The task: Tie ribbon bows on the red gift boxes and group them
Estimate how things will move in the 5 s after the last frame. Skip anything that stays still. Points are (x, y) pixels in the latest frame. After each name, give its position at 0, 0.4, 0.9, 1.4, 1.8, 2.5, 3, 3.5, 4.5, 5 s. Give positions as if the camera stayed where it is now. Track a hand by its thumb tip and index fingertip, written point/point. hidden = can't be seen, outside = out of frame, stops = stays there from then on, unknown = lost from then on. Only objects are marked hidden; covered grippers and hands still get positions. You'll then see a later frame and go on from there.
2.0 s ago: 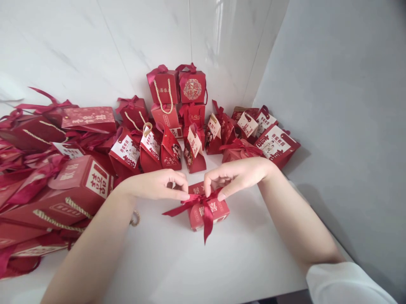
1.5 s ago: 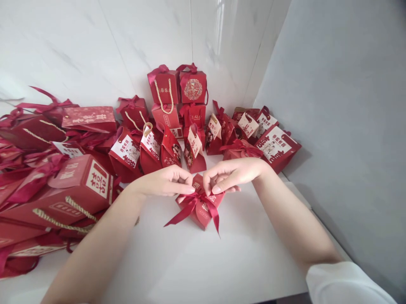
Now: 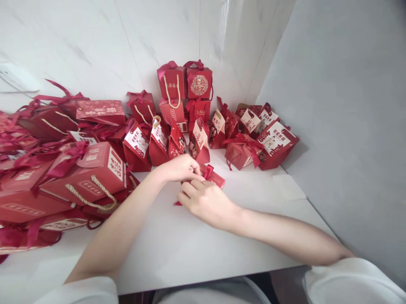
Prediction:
red gift box with ribbon bow: (207, 180) (204, 190) (204, 188) (204, 188) (204, 186) (201, 176) (205, 183) (203, 183) (205, 182) (200, 183)
left hand: (205, 182)/(198, 183) (209, 183)/(199, 183) (209, 185)/(196, 182) (203, 174)/(197, 176) (198, 182)/(197, 179) (199, 164)/(197, 164) (202, 169)/(200, 172) (203, 177)/(199, 178) stops
right hand: (189, 193)/(190, 198) (226, 198)/(216, 202) (217, 213)/(212, 214) (211, 152)/(203, 155) (212, 177)/(211, 176) (211, 166)/(218, 174) (211, 164)/(215, 177) (211, 177)/(219, 182) (174, 220)/(178, 205) (208, 205)/(193, 208)

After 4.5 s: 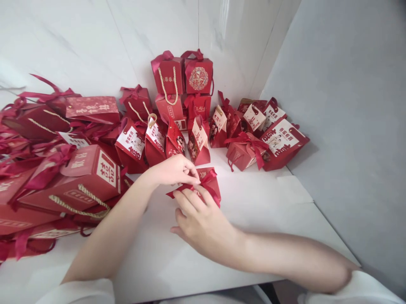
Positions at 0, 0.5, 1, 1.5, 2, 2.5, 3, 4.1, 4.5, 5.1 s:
red gift box with ribbon bow: (204, 187) (199, 188) (200, 188) (200, 188) (204, 188) (205, 187) (223, 161) hidden hidden (213, 162)
triangular red gift box with cartoon couple and white tag: (199, 142) (199, 142) (199, 142) (199, 142) (199, 142) (199, 142) (199, 142) (199, 142) (195, 132) (268, 43)
left hand: (200, 183)/(197, 183) (201, 184)/(197, 182) (200, 180)/(196, 180) (201, 182)/(201, 165) (186, 184)/(188, 180) (202, 174)/(202, 166) (196, 179)/(204, 147) unknown
right hand: (170, 230)/(175, 211) (207, 216)/(190, 218) (223, 234)/(215, 228) (220, 211)/(207, 154) (220, 208)/(204, 157) (221, 206)/(206, 155) (238, 179)/(235, 119) (227, 139)/(227, 135) (187, 138)/(191, 126) (285, 38)/(280, 52)

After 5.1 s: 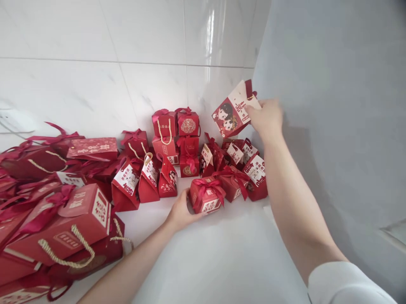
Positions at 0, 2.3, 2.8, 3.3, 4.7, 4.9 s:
red gift box with ribbon bow: (206, 195) hidden hidden (188, 187) (195, 182) (195, 183)
triangular red gift box with cartoon couple and white tag: (235, 110) (216, 143) stops

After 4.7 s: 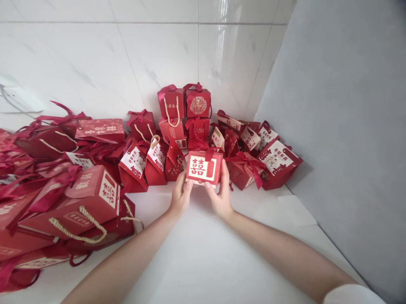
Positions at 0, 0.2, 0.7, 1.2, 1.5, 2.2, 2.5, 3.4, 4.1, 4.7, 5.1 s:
red gift box with ribbon bow: (204, 167) (204, 168) (200, 171) (201, 172) (202, 168) (200, 171) (198, 167) (202, 171) (202, 172) (210, 183) (213, 173)
left hand: (190, 181)/(191, 167) (195, 184)/(189, 164) (187, 177)/(196, 169) (187, 177)/(195, 169) (195, 179)/(187, 164) (185, 173)/(199, 176) (182, 172)/(200, 175) (190, 177)/(205, 193) (184, 174)/(194, 167) (210, 203)/(194, 170) (204, 186)/(192, 164)

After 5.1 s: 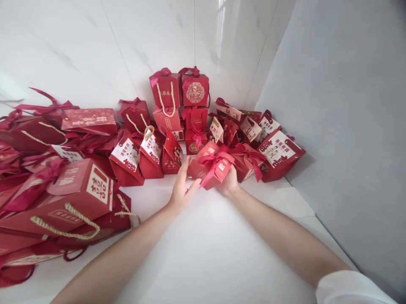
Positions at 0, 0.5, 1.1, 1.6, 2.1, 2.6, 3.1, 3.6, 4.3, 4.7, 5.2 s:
red gift box with ribbon bow: (211, 165) (200, 176) (204, 174) (204, 179) (201, 180) (199, 184) (199, 179) (203, 183) stops
left hand: (200, 180)/(189, 157) (175, 170)/(191, 160) (186, 175)/(194, 162) (188, 161)/(192, 157) (183, 176)/(190, 173) (180, 171)/(198, 173) (189, 166)/(190, 164) (190, 176)/(180, 161) (188, 171)/(180, 177) (187, 168)/(184, 173) (189, 172)/(188, 173)
right hand: (225, 156)/(210, 156) (217, 159)/(200, 164) (222, 156)/(198, 163) (214, 160)/(194, 168) (210, 161)/(193, 168) (204, 167)/(193, 172) (208, 164)/(193, 170) stops

